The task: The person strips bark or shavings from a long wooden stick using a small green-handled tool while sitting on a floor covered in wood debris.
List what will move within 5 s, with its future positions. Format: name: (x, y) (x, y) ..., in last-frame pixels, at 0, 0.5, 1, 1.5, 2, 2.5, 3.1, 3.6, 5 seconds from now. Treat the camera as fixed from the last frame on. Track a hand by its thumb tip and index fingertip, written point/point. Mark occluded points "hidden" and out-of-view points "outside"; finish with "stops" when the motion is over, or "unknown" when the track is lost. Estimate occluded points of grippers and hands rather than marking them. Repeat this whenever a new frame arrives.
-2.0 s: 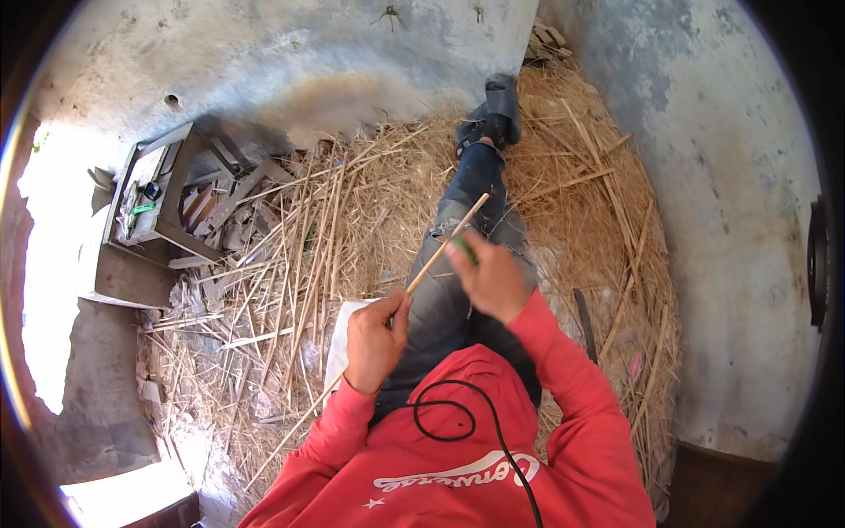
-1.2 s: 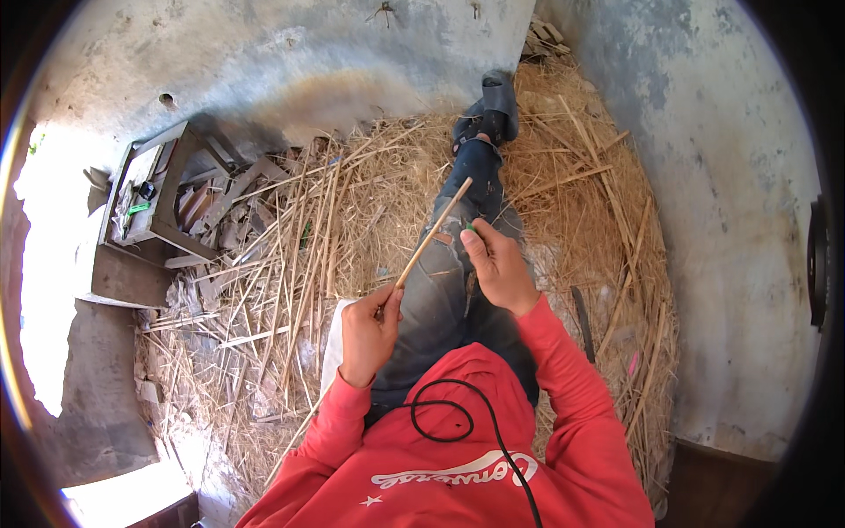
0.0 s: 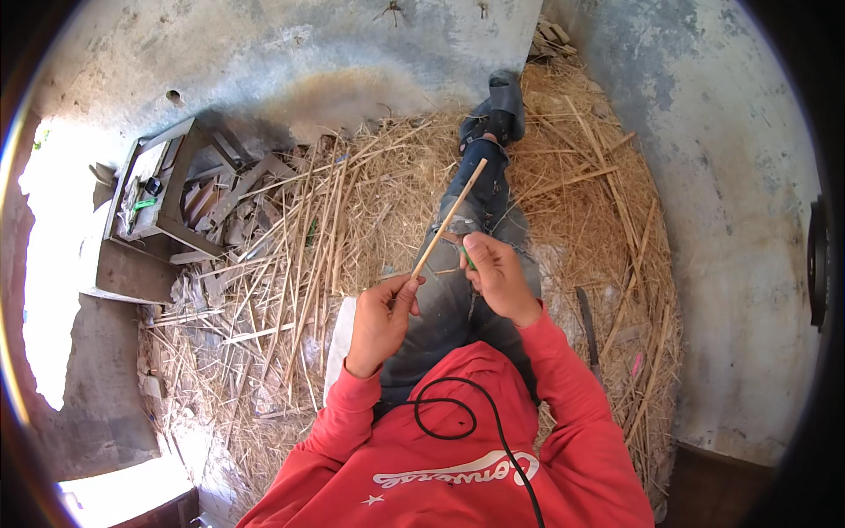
long thin wooden stick: (413, 276) (426, 277) (424, 286) (419, 282) (418, 276) (414, 269) (422, 270) (392, 248) (411, 261)
green-handled utility knife: (470, 259) (473, 259) (500, 239) (486, 250) (473, 261) (461, 271) (464, 267) (469, 342) hidden
left hand: (413, 283)/(420, 285) (422, 283)/(435, 295) (416, 290)/(435, 304) (418, 291)/(422, 287) (420, 286)/(423, 283) (417, 284)/(419, 272) (419, 283)/(419, 266) (391, 259)/(389, 249) (408, 273)/(410, 258)
right hand: (468, 238)/(466, 264) (434, 260)/(438, 262) (473, 217)/(472, 225) (467, 235)/(473, 248) (451, 242)/(460, 253) (455, 252)/(466, 287) (436, 271)/(437, 263) (446, 363)/(449, 357) (487, 178)/(502, 193)

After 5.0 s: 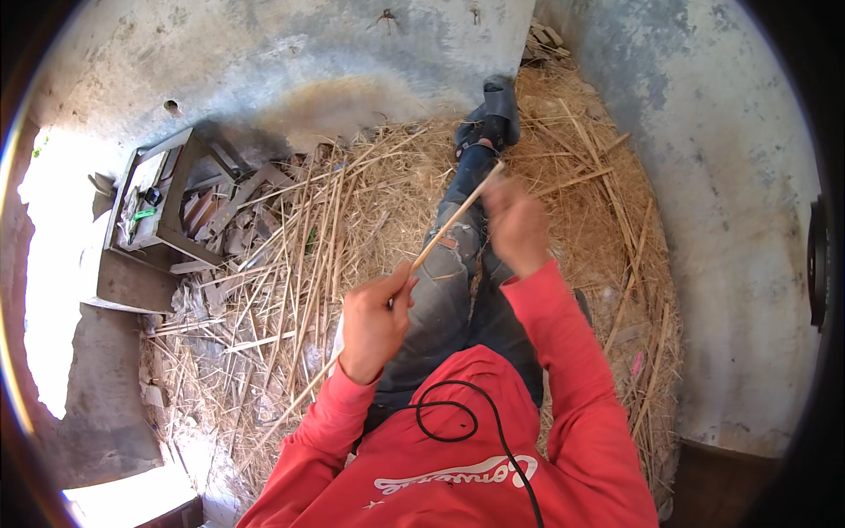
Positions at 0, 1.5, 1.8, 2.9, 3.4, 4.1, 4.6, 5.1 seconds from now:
long thin wooden stick: (412, 268) (384, 297) (418, 287) (416, 298) (412, 302) (414, 304) (406, 301) (425, 306)
green-handled utility knife: hidden hidden (506, 231) (478, 247) (444, 281) (479, 229) (471, 223) (493, 223)
left hand: (409, 280)/(411, 265) (385, 306)/(385, 293) (414, 296)/(422, 289) (414, 304)/(425, 304) (407, 305)/(424, 312) (407, 308)/(425, 320) (396, 306)/(413, 317) (413, 313)/(435, 324)
right hand: (485, 185)/(500, 199) (571, 178)/(554, 194) (473, 214)/(463, 215) (456, 247)/(465, 254) (428, 282)/(446, 276) (457, 232)/(469, 236) (451, 221)/(464, 223) (454, 231)/(462, 233)

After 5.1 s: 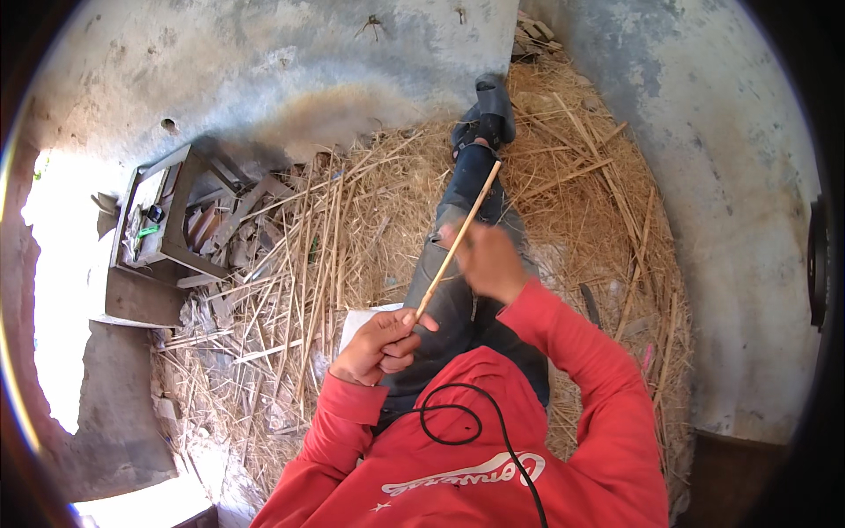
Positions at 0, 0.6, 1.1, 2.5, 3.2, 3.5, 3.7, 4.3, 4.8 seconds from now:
long thin wooden stick: (420, 310) (415, 301) (466, 244) (487, 192) (471, 174) (470, 179) (470, 171) (488, 193) (466, 173)
green-handled utility knife: (484, 222) (513, 220) (597, 189) (507, 214) (450, 245) (464, 226) (434, 270) (438, 262) (442, 255)
left hand: (408, 317)/(431, 327) (401, 320)/(419, 317) (333, 337)/(339, 334) (412, 299)/(419, 288) (411, 299)/(421, 298) (407, 306)/(417, 305) (405, 303)/(415, 302) (393, 321)/(406, 320) (399, 313)/(411, 300)
right hand: (446, 233)/(455, 235) (478, 205)/(474, 215) (604, 146)/(582, 141) (466, 203)/(460, 212) (429, 253)/(447, 246) (440, 232)/(458, 233) (420, 272)/(440, 259) (528, 142)/(527, 163) (421, 255)/(441, 255)

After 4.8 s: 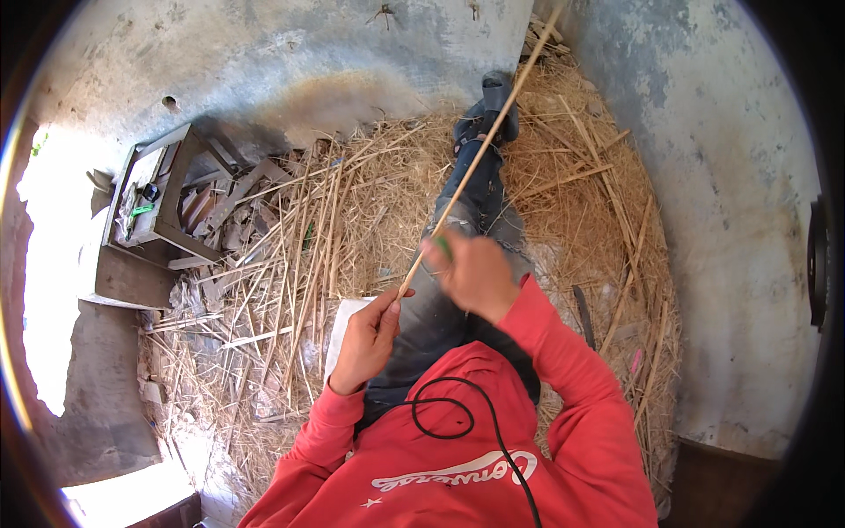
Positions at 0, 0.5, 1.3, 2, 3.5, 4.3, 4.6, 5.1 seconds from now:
long thin wooden stick: (473, 166) (466, 168) (475, 153) (469, 160) (483, 139) (478, 143) (489, 157) (478, 143)
green-handled utility knife: (444, 247) (454, 218) (421, 274) (446, 233) (434, 253) (426, 271) (440, 260) (431, 261)
left hand: (396, 303)/(409, 291) (393, 301)/(399, 285) (399, 296)/(400, 278) (399, 298)/(403, 280) (409, 283)/(406, 265) (408, 287)/(409, 274) stops
right hand: (423, 245)/(441, 247) (435, 215)/(455, 227) (410, 265)/(429, 257) (421, 238)/(437, 241) (420, 247)/(441, 242) (419, 256)/(439, 242) (430, 250)/(449, 243) (425, 240)/(443, 237)

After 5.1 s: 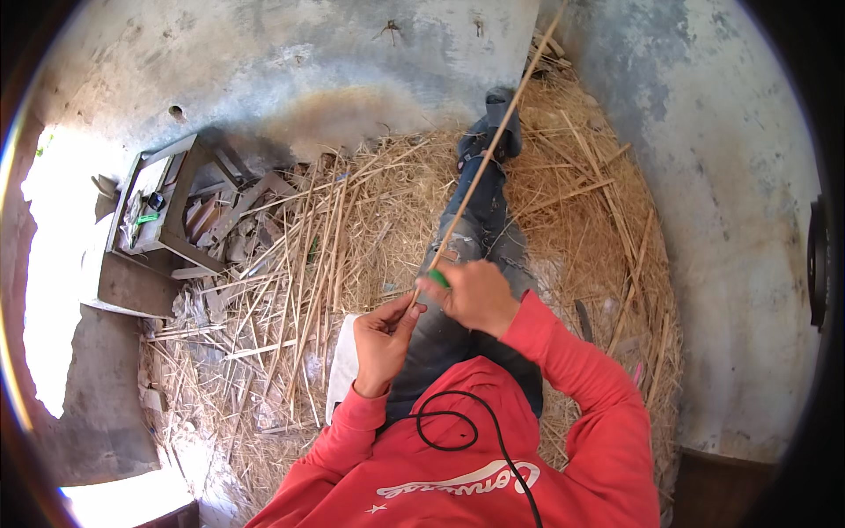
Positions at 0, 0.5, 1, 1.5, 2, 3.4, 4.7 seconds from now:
long thin wooden stick: (485, 162) (483, 162) (489, 178) (492, 180) (496, 193) (439, 181) (495, 194)
green-handled utility knife: (438, 279) (440, 274) (489, 214) (458, 264) (465, 258) (613, 187) (498, 210)
left hand: (414, 310)/(413, 294) (417, 308)/(416, 290) (414, 314)/(416, 297) (409, 323)/(411, 307) (391, 337)/(396, 323) (343, 357)/(348, 344) (406, 333)/(419, 336)
right hand: (432, 258)/(450, 255) (430, 260)/(447, 252) (456, 223)/(471, 230) (454, 244)/(462, 237) (458, 242)/(471, 236) (606, 150)/(599, 160) (472, 228)/(477, 232)

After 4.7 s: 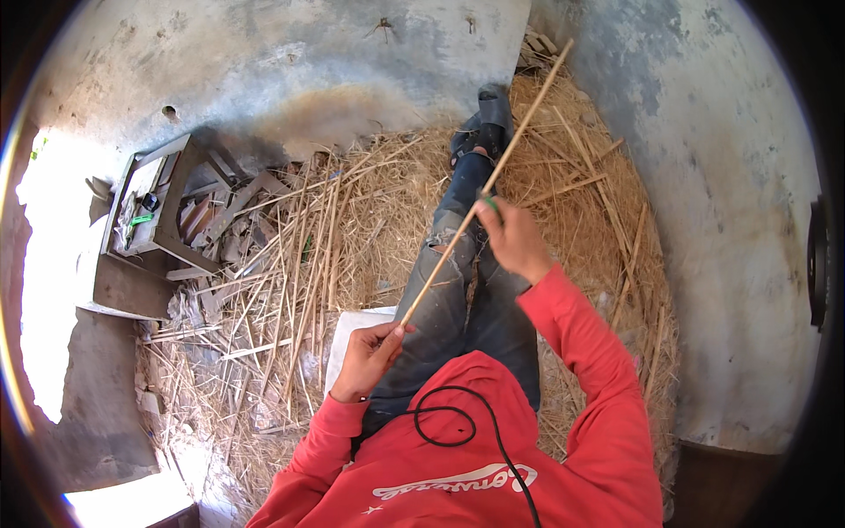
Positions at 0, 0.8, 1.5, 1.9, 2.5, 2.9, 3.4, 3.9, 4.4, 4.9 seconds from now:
long thin wooden stick: (487, 187) (488, 210) (488, 159) (472, 164) (472, 177) (468, 159) (447, 175) (476, 180) (490, 202) (475, 197)
green-handled utility knife: (490, 203) (471, 233) (453, 262) (441, 284) (451, 272) (433, 273) (493, 231) (428, 305) (495, 215) (537, 200)
left hand: (401, 328)/(414, 331) (360, 361)/(368, 356) (412, 311)/(422, 302) (412, 302)/(417, 290) (413, 315)/(423, 312) (406, 295)/(411, 285) (386, 323)/(399, 320) (403, 324)/(412, 317) (398, 335)/(409, 328) (381, 334)/(390, 321)
right hand: (464, 221)/(470, 226) (596, 140)/(578, 152) (424, 266)/(437, 276) (422, 291)/(438, 294) (429, 282)/(442, 283) (414, 279)/(432, 274) (481, 241)/(487, 241) (422, 297)/(441, 289) (471, 228)/(481, 233) (485, 205)/(487, 214)

